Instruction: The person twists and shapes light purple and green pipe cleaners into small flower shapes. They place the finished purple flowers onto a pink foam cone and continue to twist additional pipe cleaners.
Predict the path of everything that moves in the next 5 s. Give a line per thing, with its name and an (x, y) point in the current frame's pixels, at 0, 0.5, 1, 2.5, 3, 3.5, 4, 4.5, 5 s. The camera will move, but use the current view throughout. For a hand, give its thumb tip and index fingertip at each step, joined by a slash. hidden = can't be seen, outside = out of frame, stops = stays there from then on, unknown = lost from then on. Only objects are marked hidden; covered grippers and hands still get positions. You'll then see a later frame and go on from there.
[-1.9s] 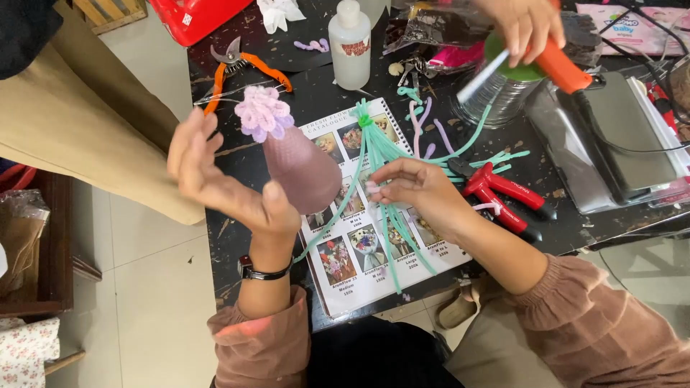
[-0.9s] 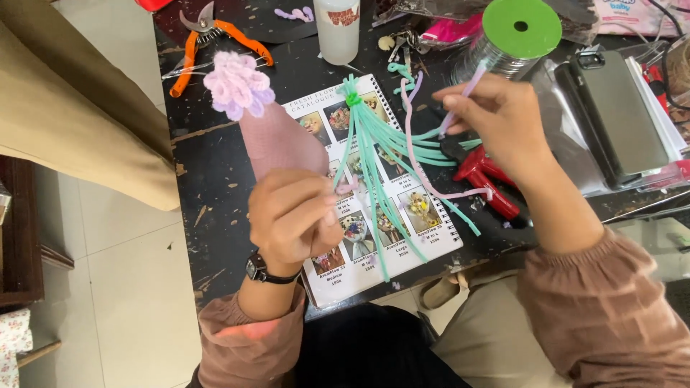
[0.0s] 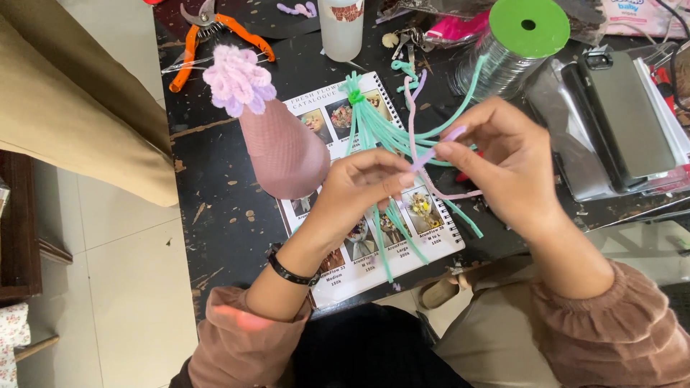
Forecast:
short light purple pipe cleaner: (436, 150) (415, 170) (403, 169) (414, 174) (421, 189) (418, 177) (420, 179) stops
left hand: (412, 181)/(411, 175) (416, 197)/(416, 190) (405, 183)/(407, 178) (408, 183)/(409, 169) (414, 196)/(417, 181) (421, 191)/(422, 177) (416, 180)/(418, 182) (415, 182)/(416, 187) (414, 186)/(415, 191)
right hand: (439, 147)/(450, 137) (427, 178)/(434, 176) (418, 183)/(416, 178) (426, 179)/(420, 161) (430, 189)/(423, 178) (428, 185)/(429, 173) (428, 188)/(428, 174) (425, 186)/(426, 173) (429, 190)/(424, 180)

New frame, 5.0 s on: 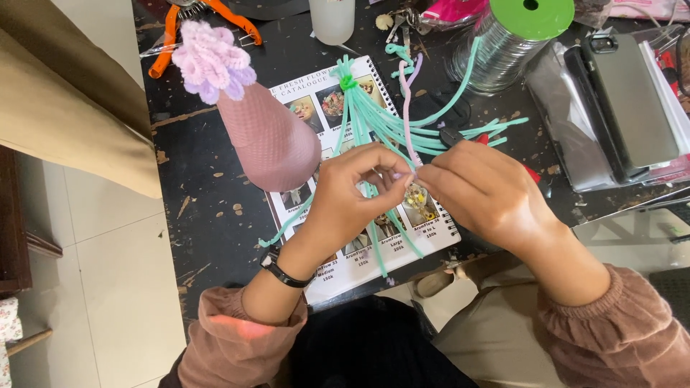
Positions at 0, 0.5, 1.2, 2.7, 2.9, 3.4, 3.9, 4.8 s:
short light purple pipe cleaner: (415, 176) (434, 197) (416, 148) (416, 170) (419, 167) (419, 172) (420, 182) (413, 176)
left hand: (409, 177)/(410, 182) (421, 203)/(417, 200) (407, 173)/(407, 167) (400, 173)/(397, 176) (401, 172)/(400, 178) (403, 182)/(405, 171) (406, 188)/(405, 186) (405, 190)/(402, 188)
right hand: (425, 182)/(421, 171) (426, 198)/(435, 210) (416, 170)/(426, 175) (411, 183)/(421, 177) (424, 184)/(420, 172) (426, 176)/(427, 166) (430, 186)/(422, 183) (424, 187)/(424, 193)

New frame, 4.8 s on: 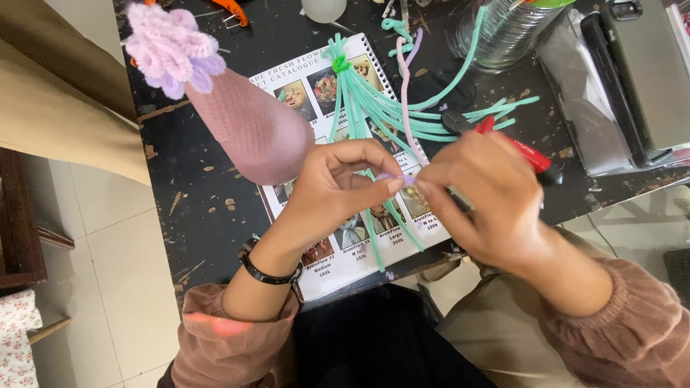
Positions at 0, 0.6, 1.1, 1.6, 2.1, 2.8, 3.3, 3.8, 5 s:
short light purple pipe cleaner: (399, 179) (390, 178) (388, 175) (385, 179) (387, 162) (427, 76) (399, 63) (395, 62) (410, 51)
left hand: (402, 183)/(398, 180) (398, 178)/(395, 178) (396, 179)/(395, 177) (399, 183)/(399, 180) (394, 171)/(395, 150) (369, 144)/(375, 128) (223, 169)/(281, 139) (259, 173)/(314, 149) (305, 166)/(340, 154)
right hand: (421, 180)/(423, 185) (423, 169)/(423, 175) (413, 177)/(417, 170) (411, 187)/(414, 201) (417, 165)/(409, 163) (457, 78)/(449, 92) (416, 57)/(426, 58) (350, 169)/(348, 164) (432, 71)/(419, 58)

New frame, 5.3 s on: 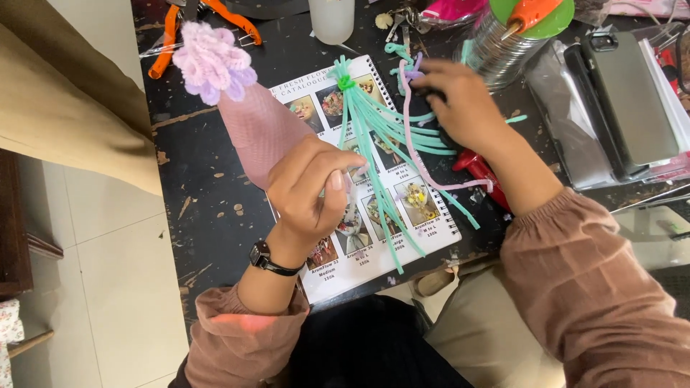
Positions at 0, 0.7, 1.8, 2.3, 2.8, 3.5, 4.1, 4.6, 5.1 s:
short light purple pipe cleaner: (412, 72) (412, 110) hidden (435, 110) (343, 186) (343, 186) (343, 186) (343, 186) hidden
short light purple pipe cleaner: (418, 59) (418, 59) (418, 59) (418, 59) (418, 59) (418, 59) (418, 59) (429, 66) (399, 133)
long pale pink pipe cleaner: (414, 157) (414, 157) (414, 157) (414, 157) (414, 157) (414, 157) (414, 157) (405, 150) (385, 108)
single mint green pipe cleaner: (466, 52) (466, 52) (466, 52) (458, 65) (425, 80) stops
left hand: (331, 172)/(360, 162) (328, 160)/(354, 158) (337, 155)/(358, 159) (335, 158)/(356, 158) (311, 170)/(344, 157) (285, 180)/(328, 164) (307, 197)/(337, 179) (318, 181)/(353, 177) (384, 147)/(389, 144)
right hand: (431, 99)/(411, 83) (419, 92)/(437, 115) (439, 113)/(438, 106) (442, 113)/(430, 111) (373, 176)/(347, 159) (375, 151)/(369, 144) (440, 80)/(430, 57) (427, 63)/(426, 59) (396, 137)/(402, 132)

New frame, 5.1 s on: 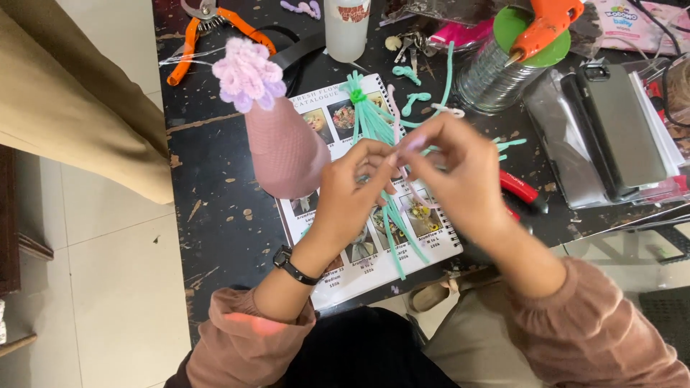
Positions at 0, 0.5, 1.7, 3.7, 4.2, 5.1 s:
short light purple pipe cleaner: (409, 148) (399, 161) (407, 165) (379, 146) (390, 154) (393, 159)
left hand: (393, 160)/(397, 157) (381, 153)/(369, 142) (399, 170)/(397, 161) (372, 148)/(379, 139) (383, 154)/(390, 147) (384, 160)/(388, 161)
right hand: (405, 152)/(411, 147) (409, 166)/(404, 163) (395, 179)/(408, 161) unknown

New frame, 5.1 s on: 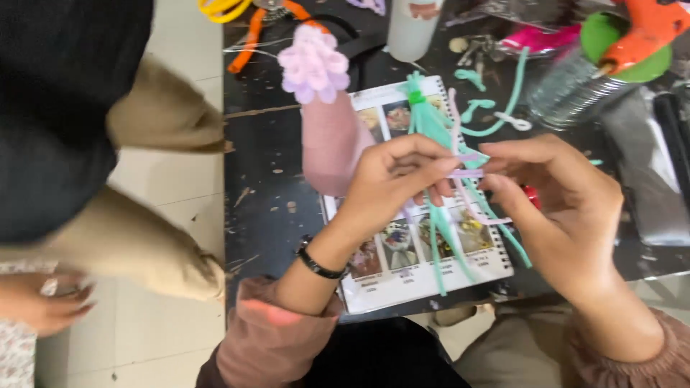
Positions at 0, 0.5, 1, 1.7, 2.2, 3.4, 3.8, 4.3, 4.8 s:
short light purple pipe cleaner: (467, 167) (466, 175) (463, 185) (457, 178) (460, 176) (451, 174) stops
left hand: (454, 166)/(455, 168) (459, 175)/(463, 177) (458, 183)/(459, 188) (465, 184)/(463, 185) (457, 168)/(460, 181) (452, 179)/(450, 184) (456, 175)/(454, 179) (449, 174)/(446, 178) (451, 178)/(449, 184)
right hand: (487, 175)/(488, 151) (471, 178)/(479, 168) (467, 190)/(468, 178) (476, 180)/(481, 186) (469, 179)/(471, 172) (462, 179)/(464, 183) (467, 178)/(469, 180) (459, 188)/(469, 180) (468, 189)/(465, 208)

